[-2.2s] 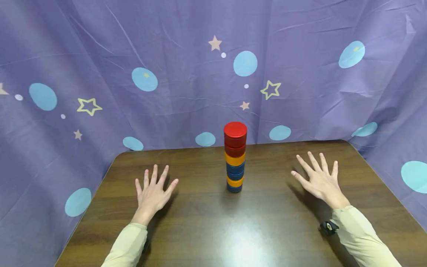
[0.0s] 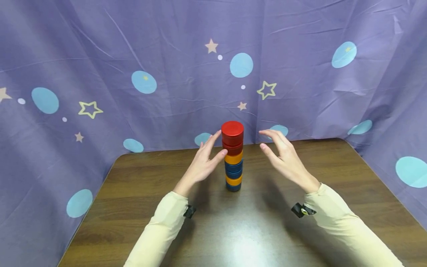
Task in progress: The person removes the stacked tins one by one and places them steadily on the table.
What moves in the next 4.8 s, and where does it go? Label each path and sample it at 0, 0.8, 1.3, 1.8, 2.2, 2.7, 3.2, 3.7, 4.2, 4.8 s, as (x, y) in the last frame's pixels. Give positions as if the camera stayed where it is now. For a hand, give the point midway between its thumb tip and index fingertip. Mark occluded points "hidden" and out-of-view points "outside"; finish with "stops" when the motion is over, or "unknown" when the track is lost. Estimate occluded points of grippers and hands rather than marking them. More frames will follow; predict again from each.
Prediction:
red round tin: (232, 133) (232, 133) (232, 133) (234, 133) (236, 133) (244, 129) (254, 128) (259, 134) (261, 140) (259, 145)
left hand: (219, 139) (230, 139) stops
right hand: (256, 139) (238, 128) (231, 127) (229, 129) (232, 129) (241, 125) (250, 125) (255, 131) (257, 137) (255, 143)

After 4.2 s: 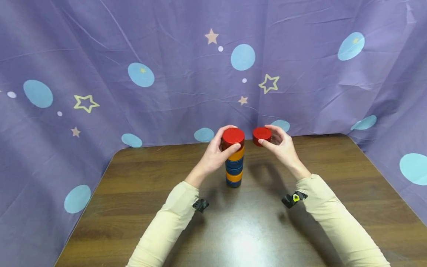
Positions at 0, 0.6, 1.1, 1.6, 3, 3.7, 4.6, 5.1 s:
red round tin: (262, 136) (260, 142) (253, 146) (249, 150) (248, 144) stops
left hand: (234, 135) (233, 136) (233, 136) (233, 136) (233, 137) (233, 141) (235, 145) (234, 146)
right hand: (258, 133) (257, 139) (248, 144) (243, 147) (246, 143) (248, 149) (252, 142) (247, 137)

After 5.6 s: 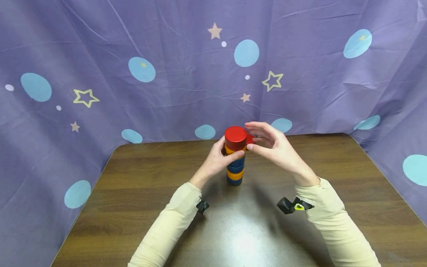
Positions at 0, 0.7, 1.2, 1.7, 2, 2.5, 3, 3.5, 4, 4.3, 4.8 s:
red round tin: (236, 138) (236, 138) (235, 138) (239, 135) (246, 133) (254, 134) (260, 136) (265, 140) (267, 144) stops
right hand: (242, 136) (236, 134) (232, 136) (237, 132) (243, 131) (251, 132) (257, 134) (262, 138) (264, 144) stops

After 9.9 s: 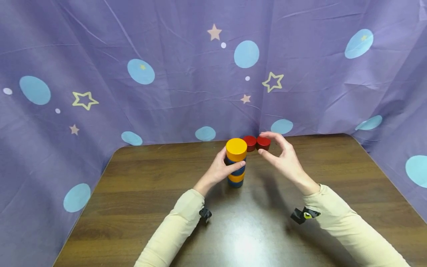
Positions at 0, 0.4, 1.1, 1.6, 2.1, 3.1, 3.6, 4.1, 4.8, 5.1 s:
yellow round tin: (236, 149) (236, 149) (236, 149) (236, 148) (247, 143) (264, 144) (273, 147) (278, 147) (280, 145) (279, 144)
right hand: (255, 143) (250, 145) (234, 149) (235, 147) (246, 141) (263, 142) (270, 146) (274, 145) stops

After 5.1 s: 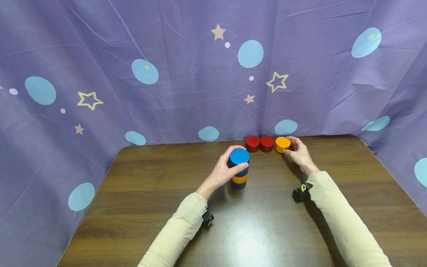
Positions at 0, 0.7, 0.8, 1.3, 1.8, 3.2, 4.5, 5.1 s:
right hand: (281, 144) (279, 143) (279, 143) (281, 142) (288, 146) (262, 162) (243, 156) (234, 156)

